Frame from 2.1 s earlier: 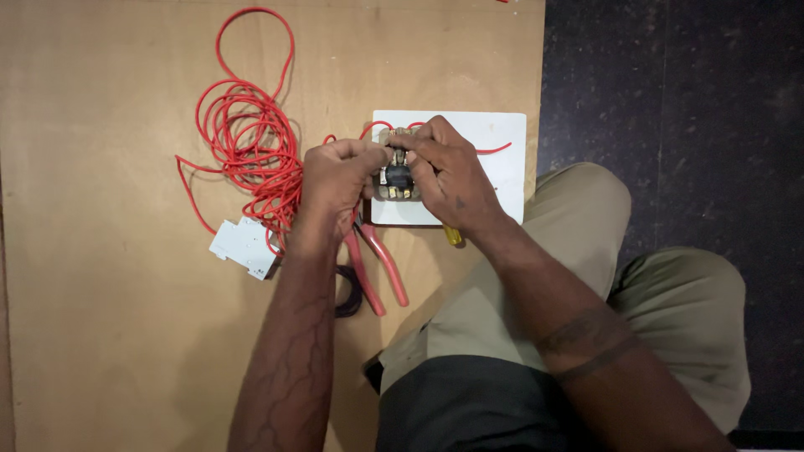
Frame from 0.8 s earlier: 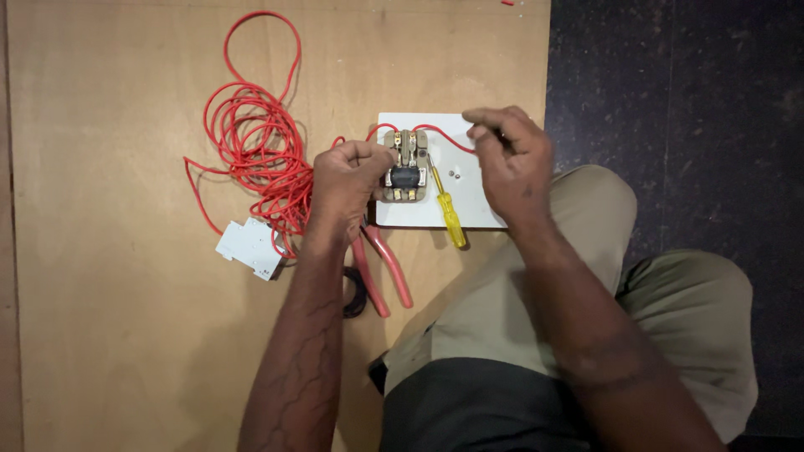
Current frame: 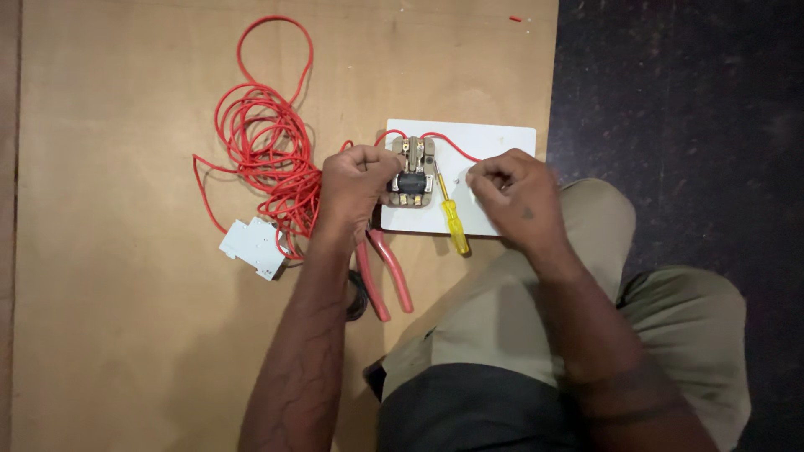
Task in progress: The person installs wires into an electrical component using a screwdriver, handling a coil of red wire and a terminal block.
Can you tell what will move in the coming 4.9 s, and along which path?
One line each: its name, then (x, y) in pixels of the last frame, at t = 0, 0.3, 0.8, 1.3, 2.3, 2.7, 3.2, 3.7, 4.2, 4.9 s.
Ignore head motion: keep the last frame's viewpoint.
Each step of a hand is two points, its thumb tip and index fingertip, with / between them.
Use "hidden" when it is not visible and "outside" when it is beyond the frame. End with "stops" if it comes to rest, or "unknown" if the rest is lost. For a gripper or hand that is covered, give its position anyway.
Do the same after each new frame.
yellow-handled screwdriver: (450, 211) (450, 211) (450, 211) (450, 211) (450, 211) (450, 211) (479, 162) (446, 136) (439, 134) (433, 109)
small metal screw: (470, 178) (418, 147) (398, 151) (398, 149) (397, 144) hidden hidden hidden hidden hidden
left hand: (398, 159)/(399, 162) (397, 157)/(397, 159) (394, 157)/(395, 161) (394, 157)/(395, 159) (393, 157)/(398, 144) stops
right hand: (472, 178)/(474, 175) (425, 151)/(428, 140) (408, 153)/(414, 145) (406, 147)/(416, 147) (404, 144)/(411, 142) (454, 195)/(465, 188) (482, 184)/(479, 155) (414, 149)/(425, 128) (408, 146)/(419, 126) (401, 127)/(417, 111)

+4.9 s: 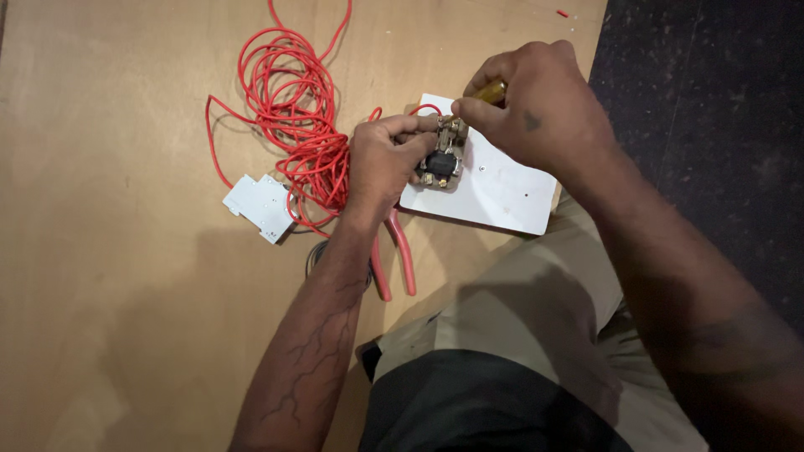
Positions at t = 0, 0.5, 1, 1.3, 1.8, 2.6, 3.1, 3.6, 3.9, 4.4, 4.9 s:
yellow-handled screwdriver: (485, 97) (483, 85) (475, 85) (486, 94) (488, 100) (467, 125) (474, 118) (464, 103) (469, 100) (477, 95) (495, 109)
left hand: (433, 137)/(437, 123) (432, 137)/(435, 122) (433, 138)/(437, 120) (434, 136)/(443, 121) (441, 136)/(438, 122) (439, 131)/(436, 122) (444, 129)/(434, 124) (441, 131)/(432, 129) (438, 134)/(429, 136) stops
right hand: (460, 107)/(477, 94) (465, 112)/(473, 85) (445, 99)/(466, 77) (462, 75)/(480, 92) (454, 95)/(476, 101) (453, 140)/(464, 118) (456, 130)/(472, 107) (451, 117)/(471, 99) (452, 112)/(471, 96) (463, 113)/(479, 90) (490, 132)/(497, 104)

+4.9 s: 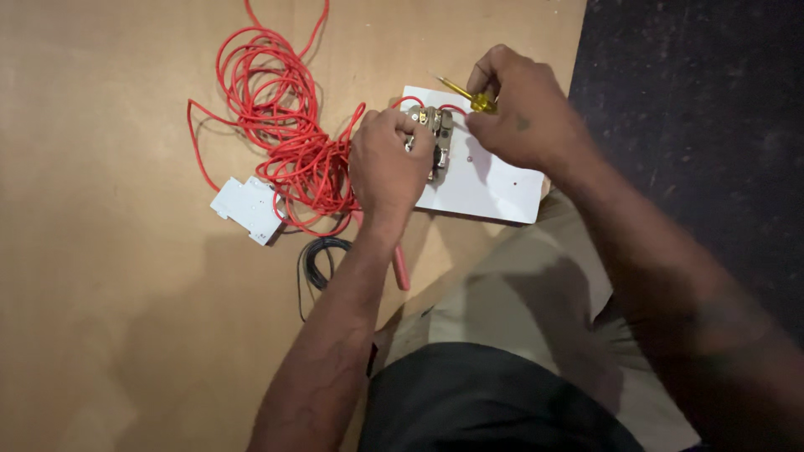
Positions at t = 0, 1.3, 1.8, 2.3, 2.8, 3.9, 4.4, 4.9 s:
yellow-handled screwdriver: (476, 99) (461, 124) (459, 116) (485, 111) (472, 98) (457, 106) (428, 113) (426, 122)
left hand: (420, 127)/(409, 132) (415, 116)/(406, 92) (435, 119)/(437, 114) (421, 129)/(420, 141) (423, 130)/(426, 138) (423, 128)/(414, 134) (420, 131)/(412, 133) (424, 133)/(409, 139)
right hand: (472, 123)/(477, 94) (433, 145)/(434, 144) (434, 136)/(441, 141) (454, 123)/(458, 115) (439, 118)/(440, 111) (435, 120)/(437, 109) (437, 113)/(427, 104) (445, 126)/(429, 116)

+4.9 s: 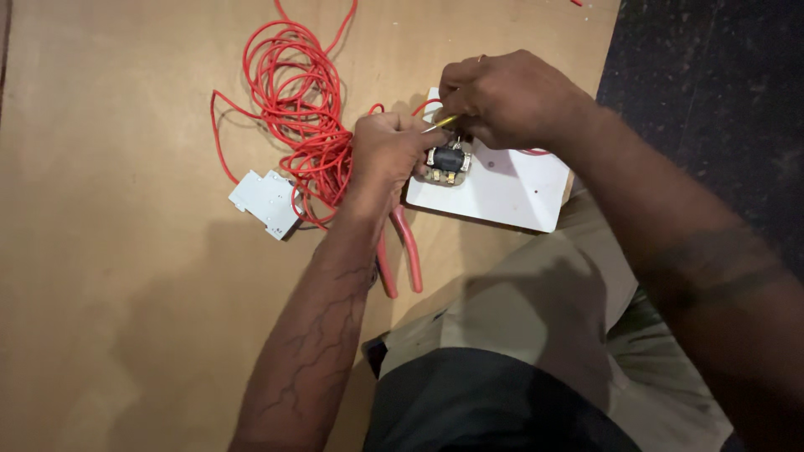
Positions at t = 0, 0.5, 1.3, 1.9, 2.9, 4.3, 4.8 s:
yellow-handled screwdriver: (447, 122) (451, 120) (528, 121) (467, 112) (562, 93) (478, 107) (491, 101)
left hand: (444, 133)/(429, 139) (448, 130)/(434, 135) (442, 130)/(437, 131) (440, 127)/(434, 129) outside (451, 96)/(456, 104) (452, 105)/(447, 114)
right hand: (466, 127)/(451, 116) (461, 127)/(446, 112) (488, 127)/(484, 121) (461, 129)/(453, 109) (548, 84)/(559, 62) (471, 114)/(464, 88) (473, 106)/(476, 92)

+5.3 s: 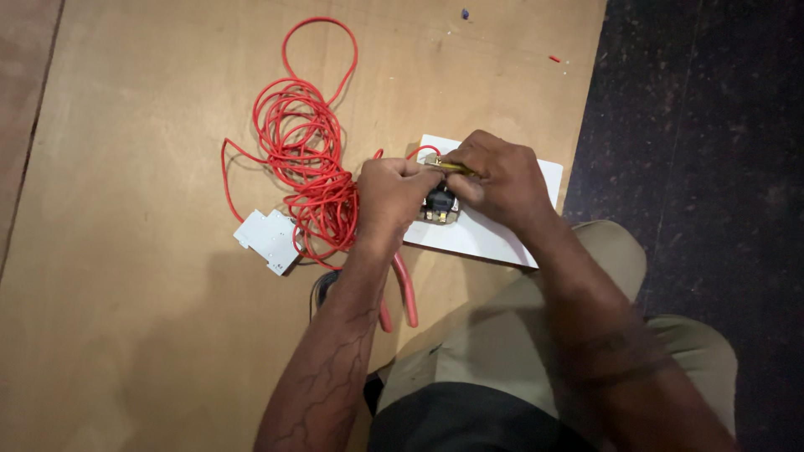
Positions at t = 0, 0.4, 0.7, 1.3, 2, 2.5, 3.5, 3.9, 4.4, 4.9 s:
yellow-handled screwdriver: (455, 167) (442, 169) (449, 168) (433, 168) (440, 171) (439, 174) (473, 132) stops
left hand: (440, 170)/(437, 179) (442, 173)/(435, 172) (440, 173)/(434, 173) (432, 175)/(426, 170) (439, 174)/(426, 151) (434, 172)/(425, 161) (434, 167)/(427, 153) (435, 167)/(429, 152) (437, 162)/(433, 156) (433, 153)/(425, 154)
right hand: (452, 179)/(447, 160) (456, 172)/(445, 154) (450, 178)/(442, 158) (446, 170)/(455, 157) (452, 165)/(457, 153) (449, 173)/(448, 162) (443, 150)/(442, 149) (447, 151)/(445, 142) stops

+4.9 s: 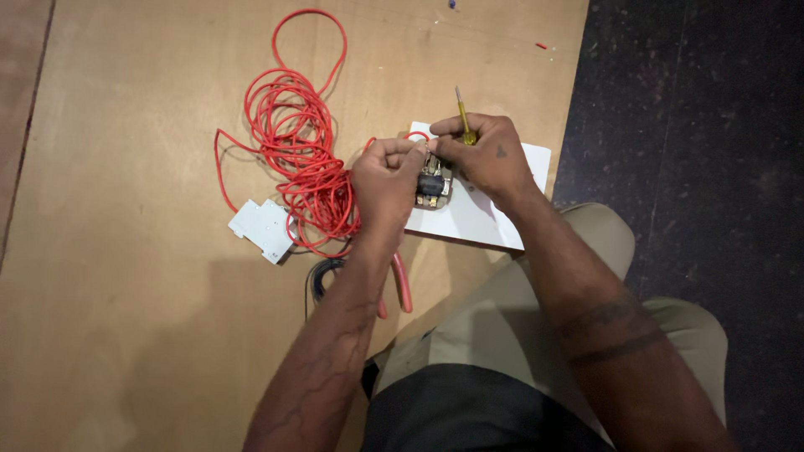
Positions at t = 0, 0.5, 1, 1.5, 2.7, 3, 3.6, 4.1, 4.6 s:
yellow-handled screwdriver: (466, 127) (466, 126) (486, 133) (469, 119) (439, 115) (443, 119) (446, 121) (440, 118) (442, 113)
left hand: (424, 145)/(416, 146) (420, 144)/(416, 143) (418, 143)/(414, 142) (417, 142)/(411, 141) (418, 144)/(413, 140) (400, 144)/(411, 153) (427, 152)/(422, 153) stops
right hand: (432, 143)/(433, 135) (437, 141)/(437, 127) (470, 126)/(473, 118) (451, 129)/(468, 101) (426, 132)/(427, 92) (436, 139)/(427, 91) (422, 139)/(426, 92) (431, 135)/(419, 75) (423, 129)/(414, 73)

